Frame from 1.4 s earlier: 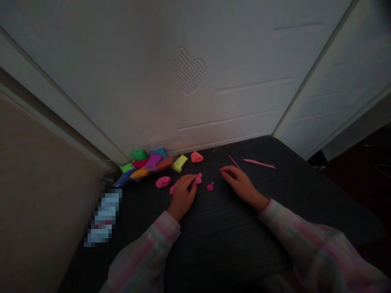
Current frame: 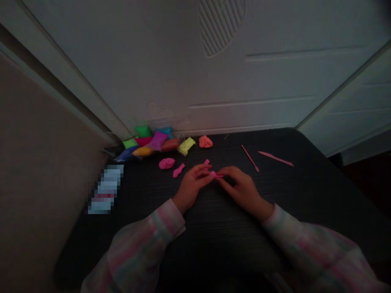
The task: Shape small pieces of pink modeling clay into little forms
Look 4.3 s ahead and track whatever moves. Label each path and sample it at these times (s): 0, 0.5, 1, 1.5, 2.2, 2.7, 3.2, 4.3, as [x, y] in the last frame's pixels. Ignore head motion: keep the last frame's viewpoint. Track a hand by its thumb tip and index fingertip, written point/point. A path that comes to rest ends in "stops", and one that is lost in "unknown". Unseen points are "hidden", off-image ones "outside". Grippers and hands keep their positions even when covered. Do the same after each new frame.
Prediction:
small pink clay shape with stem: [213, 174] [199, 176] [202, 172] [203, 174] [208, 177] [208, 179] [206, 181] [213, 183]
left hand: [213, 177]/[209, 167] [209, 180]/[205, 169] [209, 181]/[206, 169] [210, 182]/[208, 172] [211, 187]/[216, 177] [213, 185]/[205, 163] [210, 183]/[203, 162] [205, 182]/[206, 167]
right hand: [217, 178]/[214, 177] [214, 184]/[211, 182] [213, 186]/[211, 183] [216, 181]/[213, 182] [214, 186]/[211, 184] [214, 184]/[212, 182] [218, 176]/[213, 176] [223, 173]/[224, 177]

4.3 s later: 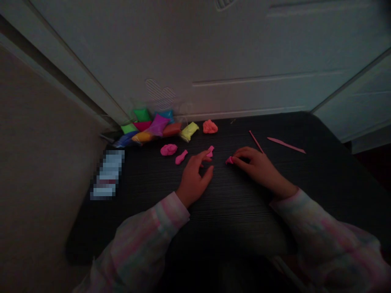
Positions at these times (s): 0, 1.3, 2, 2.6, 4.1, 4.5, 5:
pink clay piece: [210, 151] [210, 151] [210, 151] [210, 151] [210, 152] [203, 160] [212, 160]
small pink clay shape with stem: [230, 160] [221, 169] [246, 142] [241, 140] [237, 144] stops
left hand: [211, 167]/[212, 151] [222, 173]/[223, 168] [217, 168]/[220, 165] [215, 167]/[219, 165] [214, 154]/[216, 150] [206, 162]/[210, 159] [214, 163]/[211, 160]
right hand: [230, 159]/[230, 163] [222, 167]/[221, 172] [249, 141]/[248, 142] [244, 142]/[243, 143] [240, 147]/[234, 141] [207, 162]/[203, 157] [213, 159]/[215, 160]

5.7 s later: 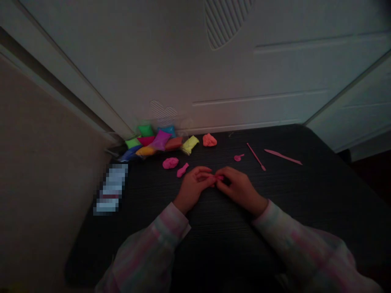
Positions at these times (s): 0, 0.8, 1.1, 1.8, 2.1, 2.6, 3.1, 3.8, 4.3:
pink clay piece: [211, 175] [198, 169] [201, 167] [201, 168] [199, 168] stops
left hand: [217, 179]/[211, 172] [201, 169]/[202, 167] [200, 166]/[202, 165] [200, 168]/[203, 164] [207, 171]/[212, 169] [212, 172]/[211, 172] [157, 169]/[159, 163] [125, 175]/[122, 173] [216, 173]/[220, 174]
right hand: [217, 181]/[214, 182] [220, 169]/[216, 172] [216, 173]/[219, 177] [218, 171]/[215, 170] [218, 172]/[215, 166] [216, 176]/[211, 175] [218, 174]/[214, 171] [219, 175]/[215, 173] [218, 174]/[217, 176]

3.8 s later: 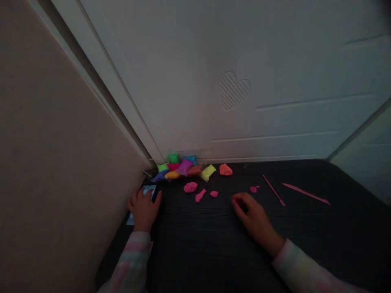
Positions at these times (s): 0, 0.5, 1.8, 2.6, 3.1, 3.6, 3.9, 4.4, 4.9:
tiny pink clay ball: [233, 199] [232, 202] [219, 205] [223, 202] [225, 200] stops
left hand: [158, 192]/[156, 191] [231, 199]/[234, 200] [221, 191]/[220, 205] [227, 200]/[223, 206] [224, 192]/[227, 195] [231, 202]/[224, 197] [224, 194]/[225, 199] [222, 190]/[222, 195] [230, 199]/[224, 194]
right hand: [234, 202]/[230, 200] [233, 201]/[233, 203] [229, 208]/[227, 199] stops

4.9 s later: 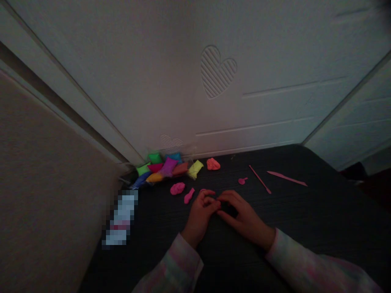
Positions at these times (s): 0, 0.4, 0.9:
left hand: [221, 201]/[215, 194] [218, 198]/[213, 192] [215, 195]/[214, 198]

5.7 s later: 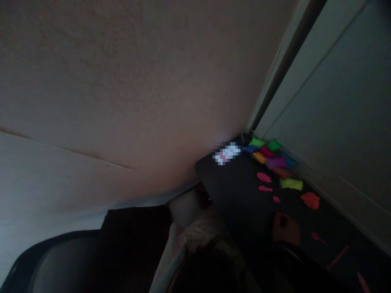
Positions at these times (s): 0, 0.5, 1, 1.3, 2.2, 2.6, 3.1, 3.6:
right hand: [274, 212]/[279, 209] [276, 210]/[281, 208] [333, 228]/[336, 224] unknown

